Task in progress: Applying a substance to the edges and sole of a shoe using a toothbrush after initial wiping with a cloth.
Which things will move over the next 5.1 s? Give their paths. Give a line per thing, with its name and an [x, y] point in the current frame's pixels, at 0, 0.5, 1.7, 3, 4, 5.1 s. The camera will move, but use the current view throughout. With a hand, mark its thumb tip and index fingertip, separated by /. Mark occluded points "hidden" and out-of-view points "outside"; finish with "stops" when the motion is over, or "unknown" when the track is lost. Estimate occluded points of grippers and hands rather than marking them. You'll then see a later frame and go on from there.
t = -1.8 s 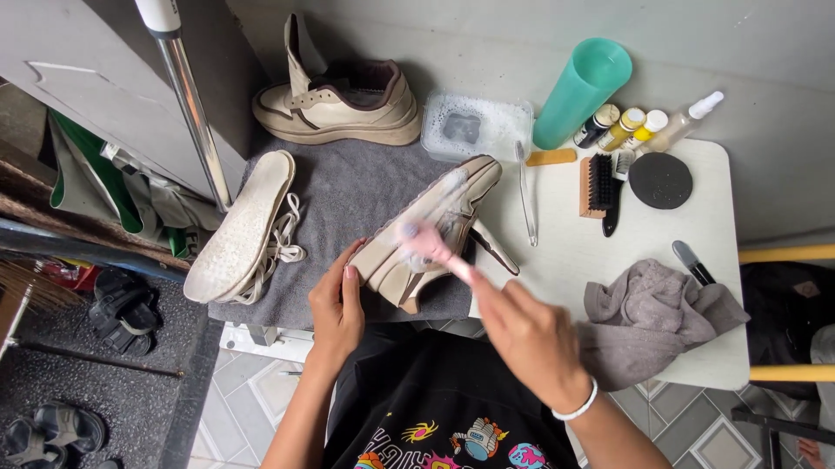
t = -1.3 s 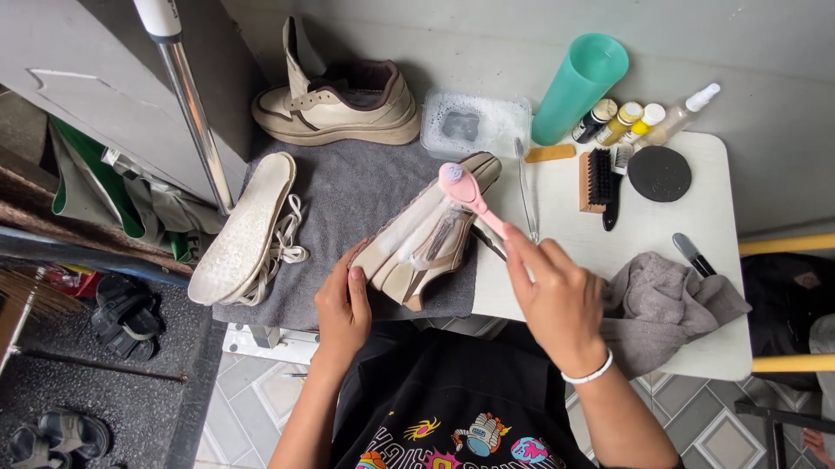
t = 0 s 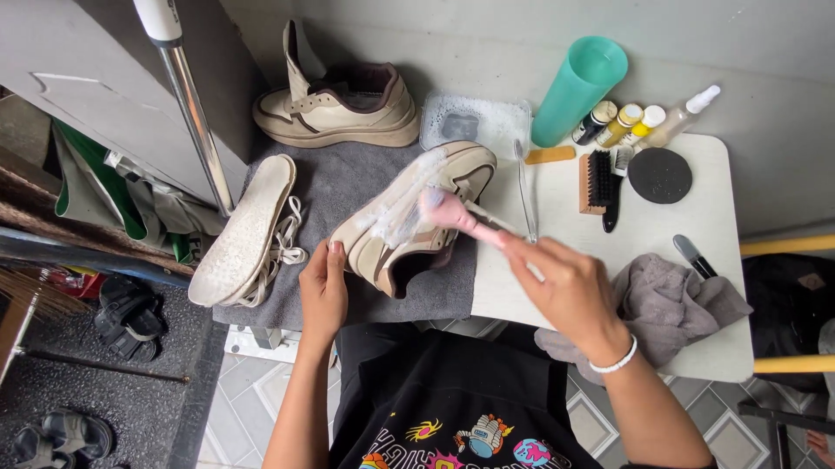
pink long-handled brush: [478, 229] [477, 235] [456, 266] [481, 237] [480, 237] [464, 251]
beige sneaker with brown trim: [415, 219] [413, 217] [419, 223] [421, 239] stops
left hand: [331, 250]/[348, 245] [330, 249]/[348, 248] [340, 249]/[355, 241] [341, 242]/[363, 253] [719, 420]/[737, 321] [358, 275]/[348, 253]
right hand: [510, 255]/[493, 243] [507, 267]/[486, 255] [498, 280]/[480, 265] [507, 271]/[498, 259] [505, 272]/[497, 258] [501, 276]/[491, 262]

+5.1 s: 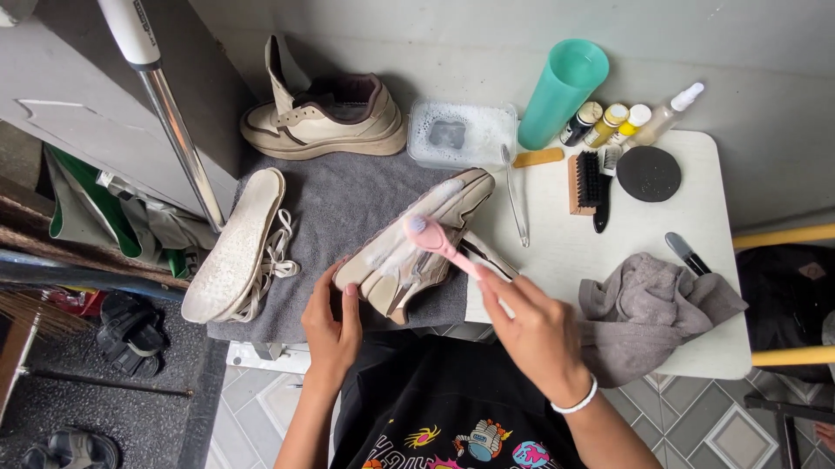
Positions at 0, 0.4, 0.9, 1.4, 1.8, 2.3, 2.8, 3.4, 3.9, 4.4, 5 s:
pink long-handled brush: [454, 257] [479, 230] [491, 217] [439, 277] [484, 238] [442, 269] [451, 269] [462, 261] [484, 249] [475, 253] [506, 208]
left hand: [349, 284]/[340, 262] [355, 283]/[343, 264] [356, 283]/[345, 255] [356, 282]/[349, 255] [356, 283]/[351, 257] [357, 282]/[351, 257] [354, 278]/[348, 255] [356, 281]/[349, 256] [353, 279]/[349, 255] [342, 267]/[347, 251] [345, 272]/[347, 254]
right hand: [491, 281]/[480, 267] [497, 270]/[486, 258] [525, 245]/[515, 227] [483, 291]/[468, 282] [505, 274]/[494, 261] [479, 296]/[468, 283] [483, 295]/[467, 283] [488, 292]/[475, 279] [505, 280]/[494, 271] [499, 283]/[483, 273] [534, 240]/[520, 224]

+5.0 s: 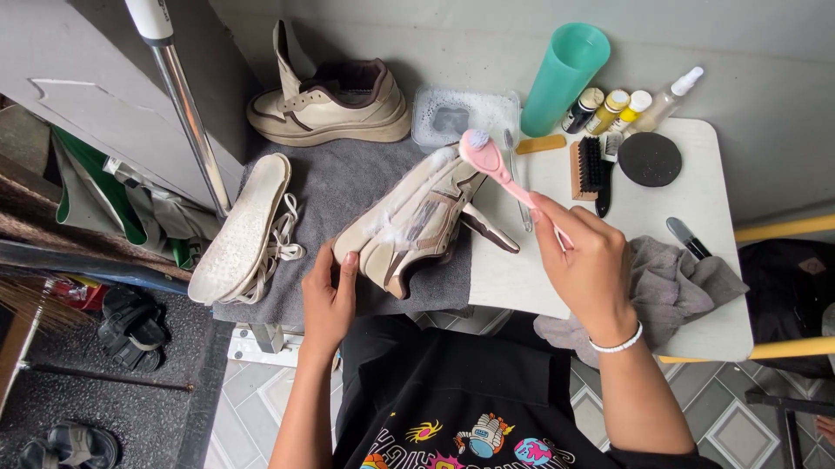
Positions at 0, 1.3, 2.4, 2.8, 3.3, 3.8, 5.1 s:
pink long-handled brush: [510, 186] [506, 199] [508, 184] [486, 207] [493, 199] [492, 209] [474, 215]
right hand: [537, 218]/[523, 202] [528, 227]/[518, 212] [525, 216]/[517, 200] [517, 228]/[508, 213] [522, 225]/[513, 207] [522, 231]/[513, 213] [507, 236]/[497, 223]

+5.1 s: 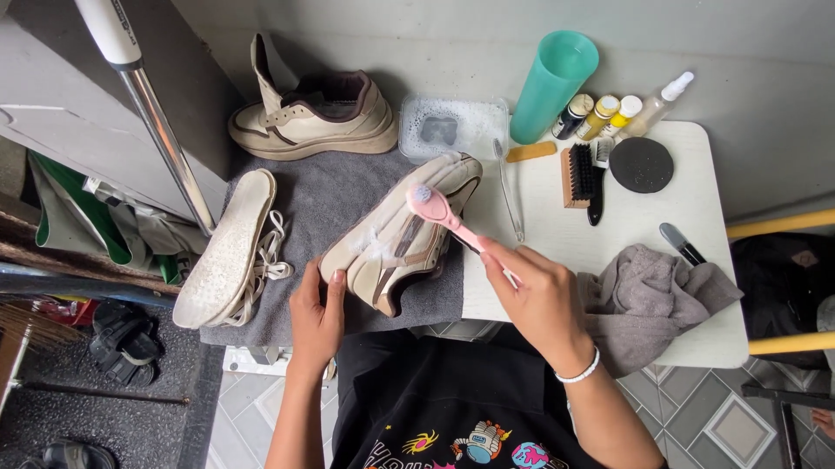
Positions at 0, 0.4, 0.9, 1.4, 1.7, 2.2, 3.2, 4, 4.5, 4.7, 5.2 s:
pink long-handled brush: [462, 232] [453, 246] [498, 207] [430, 263] [426, 263] [429, 259] [440, 274] [437, 296] [445, 300] [461, 286] [468, 286]
left hand: [337, 271]/[340, 258] [342, 275]/[342, 261] [348, 280]/[344, 259] [349, 282]/[344, 259] [348, 282]/[342, 257] [336, 287]/[338, 253] stops
right hand: [496, 252]/[486, 239] [491, 262]/[480, 249] [512, 241]/[505, 224] [468, 280]/[455, 267] [461, 284]/[449, 272] [447, 295]/[434, 278] [461, 310]/[448, 297] [466, 330]/[456, 307] [474, 329]/[465, 311] [483, 322]/[475, 303] [488, 318]/[476, 303]

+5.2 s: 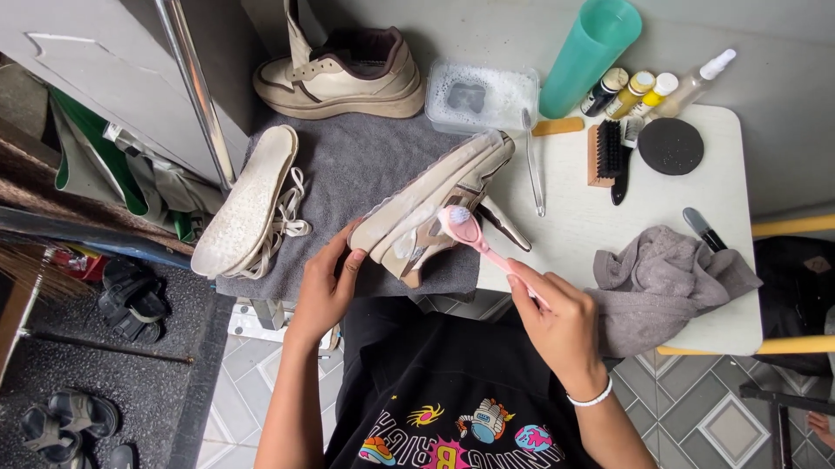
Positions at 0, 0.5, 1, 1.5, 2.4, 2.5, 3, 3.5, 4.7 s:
pink long-handled brush: [489, 253] [488, 258] [533, 109] [498, 102] [506, 102] [506, 104] [506, 82] [508, 102] [496, 101]
right hand: [507, 286]/[496, 270] [511, 286]/[501, 269] [564, 127]/[557, 116] [520, 100]/[513, 101] [522, 101]/[514, 105] [523, 101]/[514, 103] [533, 92]/[524, 85] [538, 116]/[522, 109] [529, 116]/[515, 105]

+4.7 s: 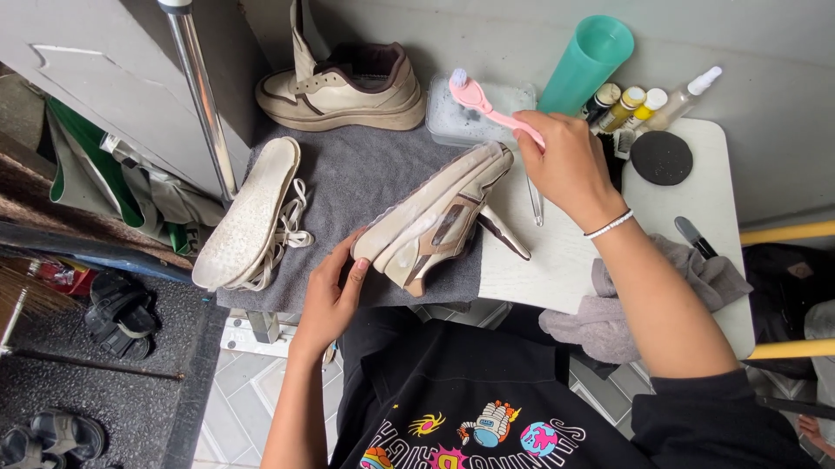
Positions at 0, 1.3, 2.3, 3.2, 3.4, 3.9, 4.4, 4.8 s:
pink long-handled brush: [496, 116] [519, 110] [523, 140] [456, 252] [515, 199] [454, 258] [475, 242] [507, 212]
right hand: [528, 131]/[515, 120] [540, 143]/[531, 123] [542, 174]/[536, 153] [493, 279]/[484, 258] [535, 241]/[525, 226] [499, 282]/[485, 268] [514, 260]/[498, 246] [534, 239]/[520, 227]

